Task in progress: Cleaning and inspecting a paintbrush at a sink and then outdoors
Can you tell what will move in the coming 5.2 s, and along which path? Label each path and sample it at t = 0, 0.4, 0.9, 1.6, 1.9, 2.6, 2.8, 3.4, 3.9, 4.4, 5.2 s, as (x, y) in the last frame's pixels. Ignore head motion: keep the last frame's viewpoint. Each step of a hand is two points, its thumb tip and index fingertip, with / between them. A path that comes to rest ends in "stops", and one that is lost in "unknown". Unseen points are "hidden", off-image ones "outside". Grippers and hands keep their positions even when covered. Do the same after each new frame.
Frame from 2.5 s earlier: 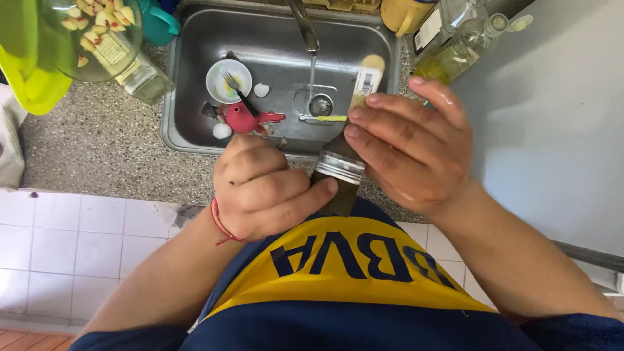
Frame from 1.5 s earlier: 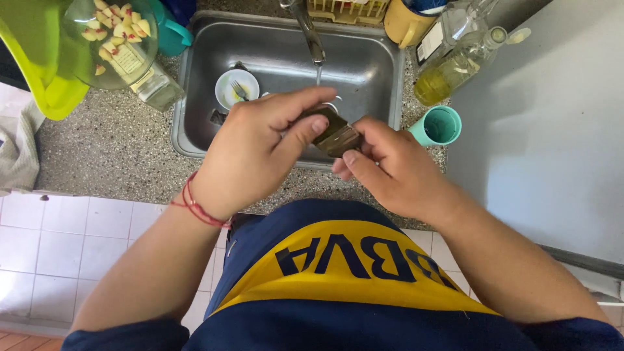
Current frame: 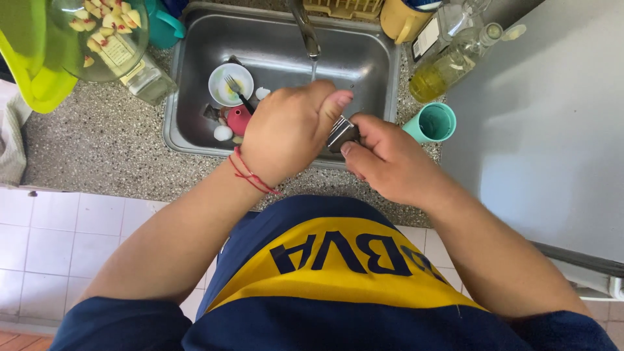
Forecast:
paintbrush with wooden handle: (343, 136) (351, 124) (348, 126) (346, 130) (347, 128) (355, 118) (357, 118) (343, 127) (320, 93) (315, 106) (341, 122)
left hand: (345, 98)/(325, 114) (316, 111)/(324, 106) (323, 121)/(327, 127) (330, 126)/(327, 126) (322, 126)/(321, 126) (304, 124)/(307, 130) (307, 117)/(314, 128) (312, 78)/(309, 82) (280, 116)/(282, 113) (329, 110)/(327, 112) (360, 127)/(357, 130)
right hand: (342, 148)/(357, 158) (355, 140)/(355, 149) (354, 140)/(349, 150) (348, 143)/(348, 152) (350, 139)/(353, 154) (371, 121)/(372, 98) (374, 120)/(374, 103) (347, 142)/(354, 129) (323, 108)/(330, 97) (313, 121)/(318, 124) (328, 135)/(325, 139)

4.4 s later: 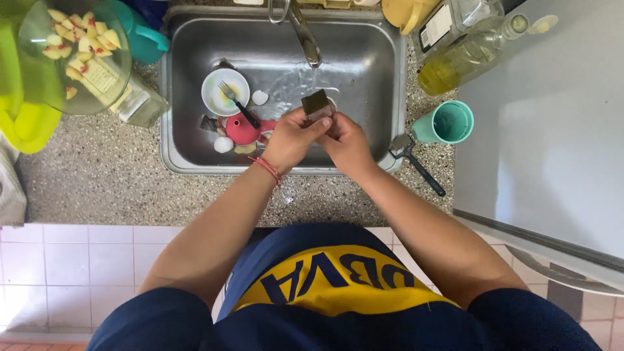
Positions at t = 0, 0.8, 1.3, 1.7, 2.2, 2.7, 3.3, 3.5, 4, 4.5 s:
paintbrush with wooden handle: (318, 112) (351, 140) (353, 132) (354, 135) (356, 154) (381, 169) (366, 173) (366, 176) (364, 177) (360, 171)
left hand: (333, 117)/(331, 118) (373, 148)/(369, 150) (353, 141)/(346, 105) (350, 146)/(354, 136) (351, 147)/(359, 147) (372, 167)/(362, 175) (367, 181)/(364, 140) (366, 184)/(365, 157) (376, 191)/(354, 193) (370, 187)/(348, 187)
right hand: (317, 128)/(322, 131) (337, 153)/(334, 157) (353, 144)/(353, 118) (352, 148)/(353, 129) (366, 148)/(361, 140) (390, 164)/(396, 170) (384, 191)/(377, 145) (384, 197)/(375, 141) (375, 160)/(378, 160) (367, 145)/(374, 153)

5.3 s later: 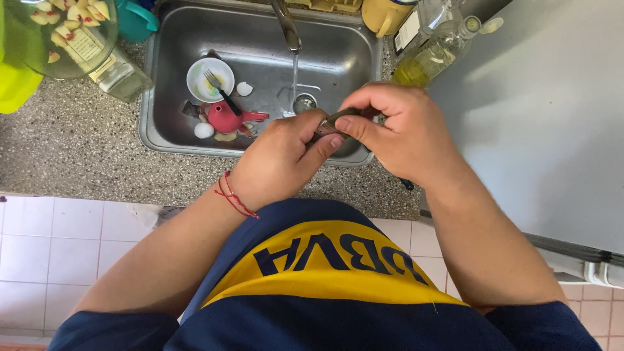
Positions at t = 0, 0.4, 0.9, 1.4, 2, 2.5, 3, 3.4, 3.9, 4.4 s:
paintbrush with wooden handle: (328, 127) (328, 125) (329, 138) (333, 153) (333, 156) (333, 155) (333, 155) (326, 126) (335, 138) (336, 145)
clump of dark brush bristles: hidden hidden (391, 81) (408, 137) hidden hidden hidden (396, 129) (390, 124) (397, 136)
left hand: (336, 139)/(319, 146) (336, 137)/(316, 144) (341, 146)/(341, 135) (332, 147)/(343, 132) (325, 150)/(346, 136) (331, 150)/(349, 138) (326, 154)/(348, 139) (320, 145)/(344, 141) (329, 149)/(339, 161) (329, 153)/(356, 137)
right hand: (335, 121)/(340, 115) (347, 107)/(351, 104) (392, 86)/(382, 77) (373, 164)/(369, 120) (348, 166)/(356, 147) (350, 165)/(359, 147) (351, 163)/(359, 145) (359, 145)/(359, 84) (360, 123)/(358, 121) (366, 131)/(362, 125)

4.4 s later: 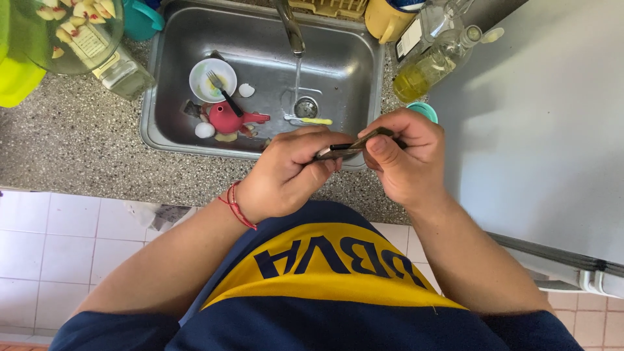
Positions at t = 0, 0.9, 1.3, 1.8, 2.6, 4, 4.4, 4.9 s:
paintbrush with wooden handle: (337, 150) (341, 163) (331, 135) (323, 132) (313, 128) (255, 130) (251, 131) (251, 139)
clump of dark brush bristles: (398, 142) (384, 135) (378, 132) hidden hidden (292, 114) (292, 117) (289, 122)
left hand: (331, 158)/(358, 143) (329, 164)/(357, 149) (337, 147)/(336, 163) (329, 137)/(330, 160) (323, 131)/(321, 147) (292, 129)/(281, 118) (297, 131)/(274, 112) (290, 130)/(270, 112)
right hand: (367, 137)/(363, 131) (353, 167)/(352, 150) (337, 138)/(337, 108) (331, 115)/(326, 106) (363, 91)/(331, 79) (293, 107)/(269, 85) (298, 103)/(281, 87) (301, 121)/(299, 109)

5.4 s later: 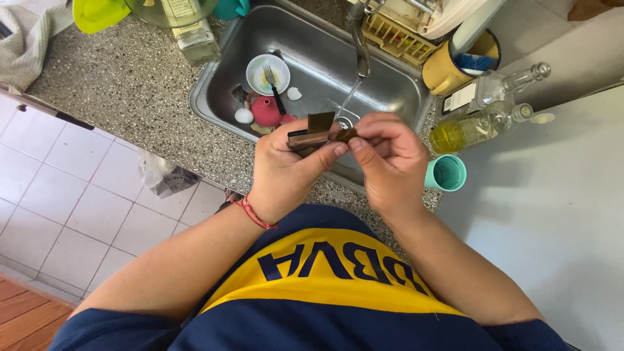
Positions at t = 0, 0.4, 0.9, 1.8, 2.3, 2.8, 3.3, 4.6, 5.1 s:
paintbrush with wooden handle: (308, 140) (306, 141) (251, 131) (218, 86) (232, 119) (219, 108) (211, 92) (178, 101) (174, 110)
clump of dark brush bristles: (345, 136) hidden hidden (268, 85) (282, 70) (297, 54) outside outside outside
left hand: (347, 144)/(339, 129) (336, 147)/(332, 142) (273, 134)/(271, 141) (247, 80)/(241, 79) (256, 113)/(256, 108) (233, 124)/(225, 102) (209, 110)/(220, 87) (192, 112)/(197, 119) (184, 117)/(194, 130)
right hand: (353, 139)/(365, 131) (331, 156)/(337, 146) (331, 58)/(353, 22) (261, 93)/(264, 64) (275, 107)/(274, 99) (306, 61)/(306, 46) outside outside outside

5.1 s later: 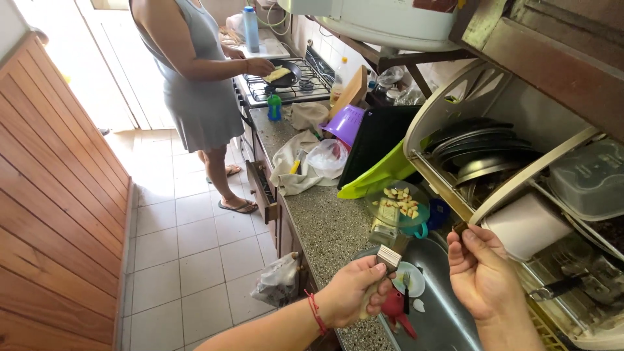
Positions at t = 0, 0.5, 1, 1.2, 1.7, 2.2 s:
paintbrush with wooden handle: (386, 260) (388, 260) (390, 261) (387, 261) (387, 263) (355, 290)
clump of dark brush bristles: (460, 228) (459, 227) (457, 230) (454, 231) (449, 237) hidden
left hand: (386, 267)/(389, 276) (386, 267)/(389, 277) (388, 269)/(391, 279) (386, 267)/(387, 277) (385, 269)/(387, 279) (358, 290)/(356, 299)
right hand: (463, 236)/(472, 228) (464, 235)/(472, 227) (462, 238)/(470, 231) (459, 239)/(466, 231) (454, 244)/(461, 237) outside

